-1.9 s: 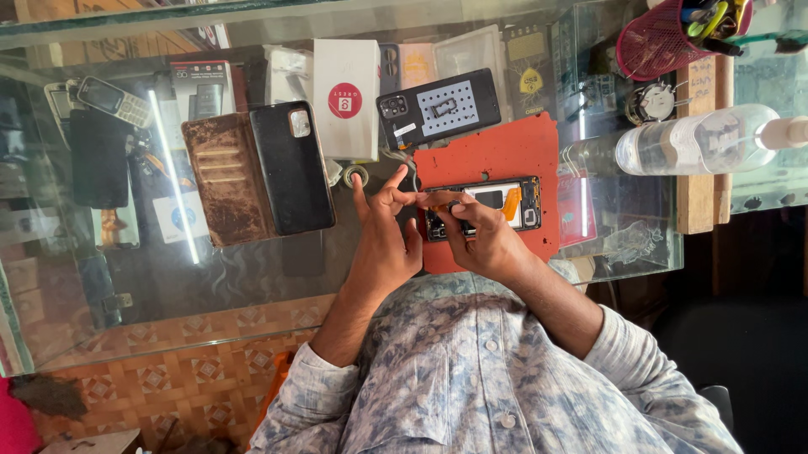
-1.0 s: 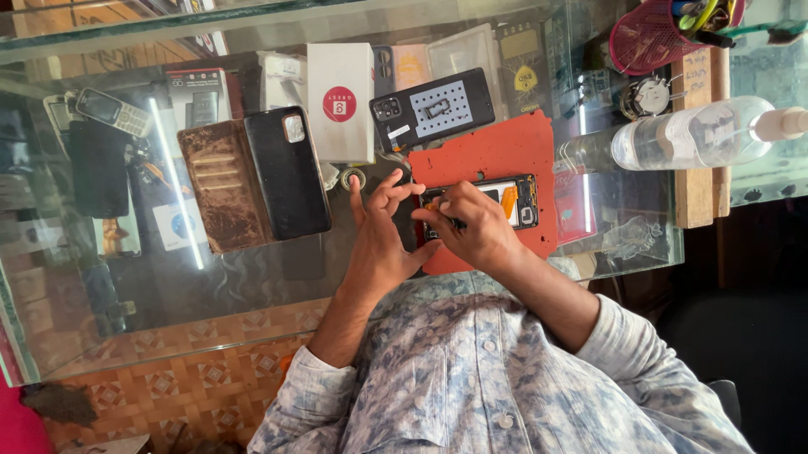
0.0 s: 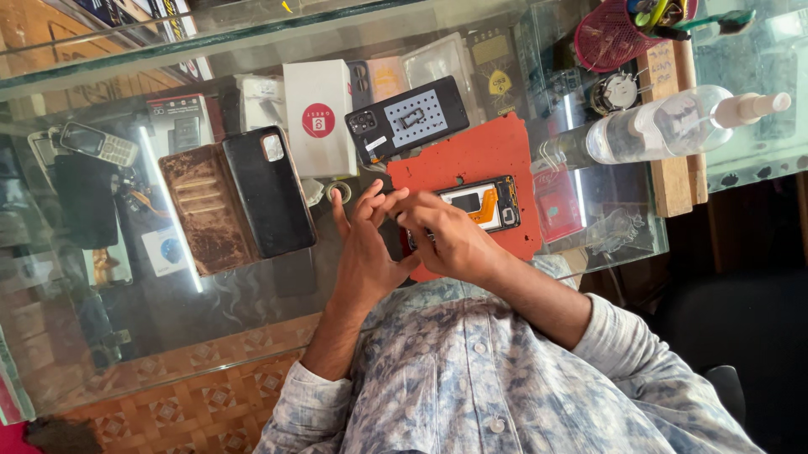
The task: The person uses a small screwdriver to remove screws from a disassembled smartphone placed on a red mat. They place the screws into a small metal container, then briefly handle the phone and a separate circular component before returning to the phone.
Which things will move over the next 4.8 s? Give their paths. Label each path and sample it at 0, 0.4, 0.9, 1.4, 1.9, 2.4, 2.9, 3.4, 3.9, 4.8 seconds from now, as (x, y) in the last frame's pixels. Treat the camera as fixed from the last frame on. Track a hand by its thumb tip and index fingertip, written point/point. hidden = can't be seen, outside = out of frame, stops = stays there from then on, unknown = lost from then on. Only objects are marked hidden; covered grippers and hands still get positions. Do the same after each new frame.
small orange screwdriver: (470, 213) (503, 196) (616, 221) (621, 222) (618, 227) (581, 236) (560, 263) (556, 268) (526, 258) (517, 193)
left hand: (425, 251)/(400, 194) (428, 252)/(387, 196) (438, 132)/(434, 135) (436, 119)/(431, 120) (425, 126)/(422, 119) (441, 202)/(427, 182) (500, 257)/(486, 237) (497, 259)/(485, 241) (493, 241)/(485, 222) (476, 199)/(493, 182)
right hand: (411, 231)/(411, 222) (476, 198)/(531, 201) (589, 217)/(655, 229) (585, 213)/(658, 229) (585, 218)/(657, 233) (549, 233)/(622, 237) (530, 256)/(600, 275) (525, 262)/(592, 277) (511, 254)/(546, 259) (509, 203)/(538, 193)

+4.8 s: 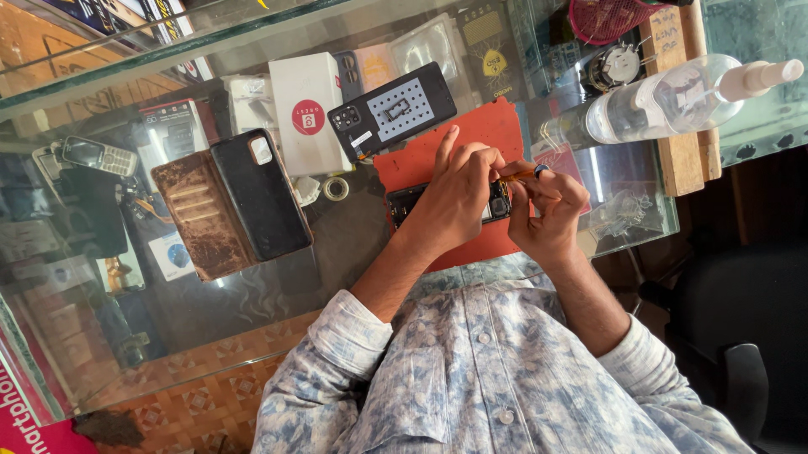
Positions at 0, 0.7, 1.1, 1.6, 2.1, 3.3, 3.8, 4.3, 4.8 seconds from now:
small orange screwdriver: (521, 175) (519, 176) (520, 172) (520, 173) (521, 171) (523, 175) (519, 178) (572, 197) (547, 259)
left hand: (479, 183)/(496, 164) (391, 147)/(399, 127) (421, 118)/(425, 110) (418, 103)/(413, 107) (420, 103)/(417, 104) (416, 129)/(411, 126) (408, 121)/(405, 118) (450, 183)/(443, 174) (490, 240)/(469, 225)
right hand: (513, 185)/(542, 175) (503, 186)/(544, 173) (510, 181)/(547, 168) (503, 185)/(539, 172) (507, 177)/(539, 165) (507, 181)/(539, 171) (512, 184)/(538, 173) (550, 201)/(612, 197) (516, 254)/(581, 264)

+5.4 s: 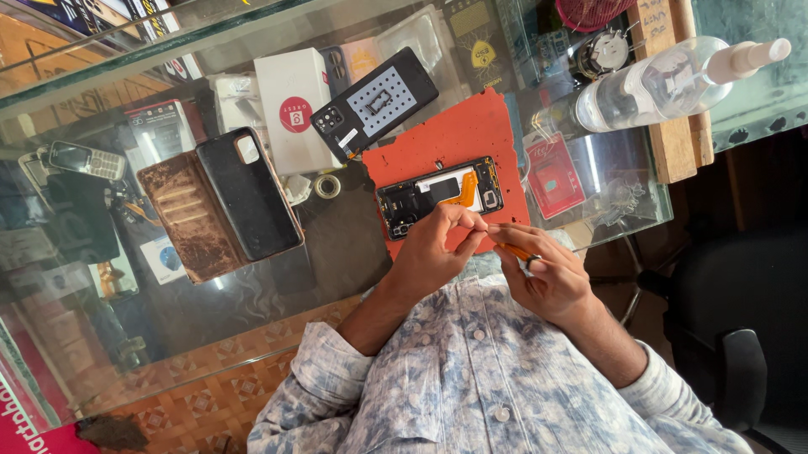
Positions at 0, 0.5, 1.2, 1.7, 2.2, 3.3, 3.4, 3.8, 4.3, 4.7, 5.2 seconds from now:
small orange screwdriver: (516, 251) (514, 211) (515, 212) (514, 215) (511, 208) (538, 206) (548, 204) (554, 205) (589, 215) (565, 250) (546, 254)
left hand: (484, 233)/(465, 222) (473, 216)/(481, 199) (399, 138)/(403, 126) (384, 104)/(380, 86) (365, 103)/(371, 81) (383, 107)/(391, 91) (374, 104)/(383, 88) (385, 101)/(383, 99) (411, 116)/(402, 107) (479, 223)/(458, 209) (490, 235)/(468, 216)
right hand: (499, 248)/(535, 251) (512, 218)/(541, 211) (497, 218)/(538, 207) (491, 211)/(535, 202) (501, 216)/(534, 205) (515, 208)/(564, 205) (524, 205)/(578, 203) (531, 207)/(586, 205) (555, 209)/(630, 218) (530, 245)/(605, 252) (517, 244)/(590, 258)

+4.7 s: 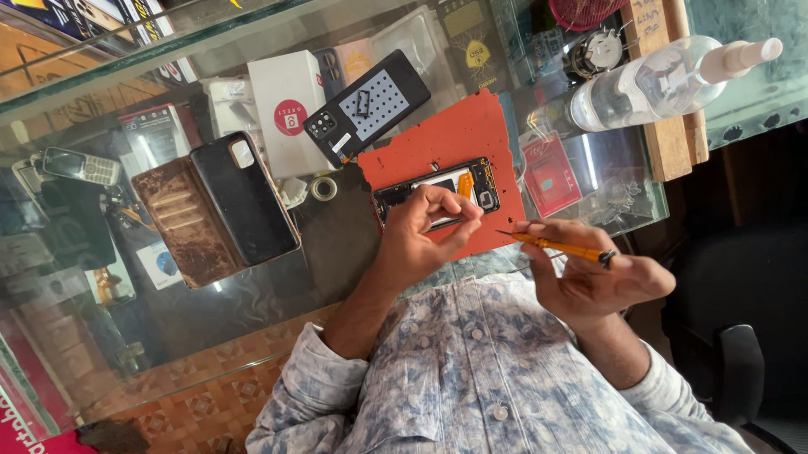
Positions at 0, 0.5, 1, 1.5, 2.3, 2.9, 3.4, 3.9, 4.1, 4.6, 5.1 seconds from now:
small orange screwdriver: (562, 247) (542, 252) (536, 248) (529, 238) (537, 237) (531, 238) (525, 211) (519, 202) (520, 207) stops
left hand: (475, 222)/(454, 209) (487, 234)/(464, 215) (487, 230)/(465, 211) (489, 225)/(471, 207) (493, 224)/(469, 202) (493, 225)/(469, 207) (499, 219)/(486, 189) (472, 208)/(487, 187) (477, 211)/(487, 186) (487, 215)/(474, 171) (490, 212)/(475, 171)
right hand: (526, 243)/(601, 248) (514, 242)/(586, 253) (509, 241)/(578, 251) (507, 241)/(554, 242) (511, 239)/(569, 249) (511, 240)/(563, 238) (518, 217)/(553, 214) (516, 210)/(542, 204) (512, 209)/(540, 209) (499, 211)/(544, 200) (498, 204)/(549, 201)

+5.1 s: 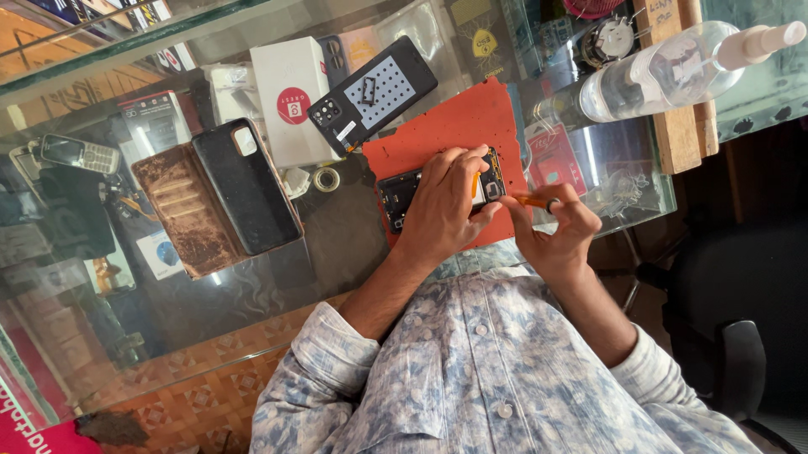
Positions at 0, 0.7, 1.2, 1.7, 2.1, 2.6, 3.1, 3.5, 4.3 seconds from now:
small orange screwdriver: (532, 202) (534, 200) (544, 189) (621, 173) (575, 187) (551, 195) (549, 197) (525, 196) (535, 198)
left hand: (497, 206)/(483, 163) (496, 205)/(484, 149) (542, 102)/(558, 52) (534, 57)/(555, 38) (462, 135)/(456, 135) (343, 150)/(315, 100) (330, 135)/(309, 87) (401, 135)/(407, 124) (408, 112)/(407, 115)
right hand: (505, 197)/(559, 195) (512, 200)/(557, 198) (535, 201)/(572, 190) (608, 176)/(633, 166) (567, 189)/(577, 177) (542, 193)/(551, 184) (540, 194)/(545, 184) (521, 199)/(525, 183) (527, 200)/(530, 185)

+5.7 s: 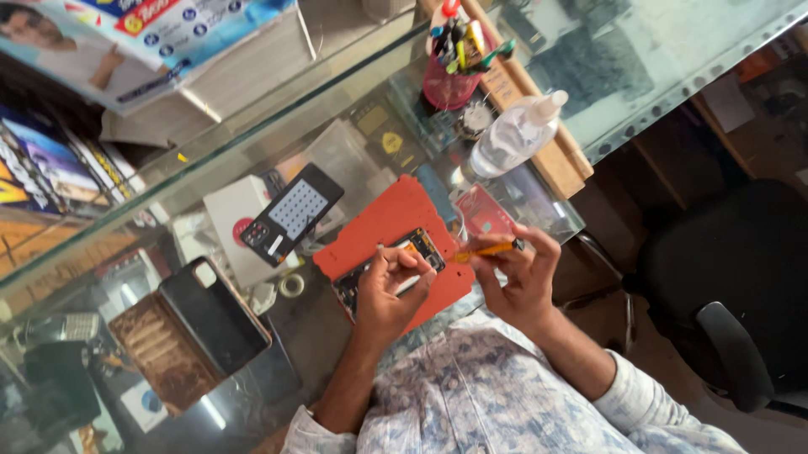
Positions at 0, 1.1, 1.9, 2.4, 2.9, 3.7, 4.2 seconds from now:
small orange screwdriver: (489, 250) (465, 274) (464, 278) (454, 261) (446, 220) (446, 214) (441, 219)
left hand: (431, 276)/(411, 264) (431, 283)/(404, 269) (430, 285)/(405, 275) (430, 263)/(407, 256) (412, 248)/(413, 221) (452, 287)/(414, 241) (447, 281)/(417, 242)
right hand: (478, 264)/(517, 233) (456, 286)/(493, 273) (456, 290)/(490, 273) (449, 269)/(465, 255) (448, 229)/(458, 211) (430, 222)/(459, 195) (438, 228)/(452, 208)

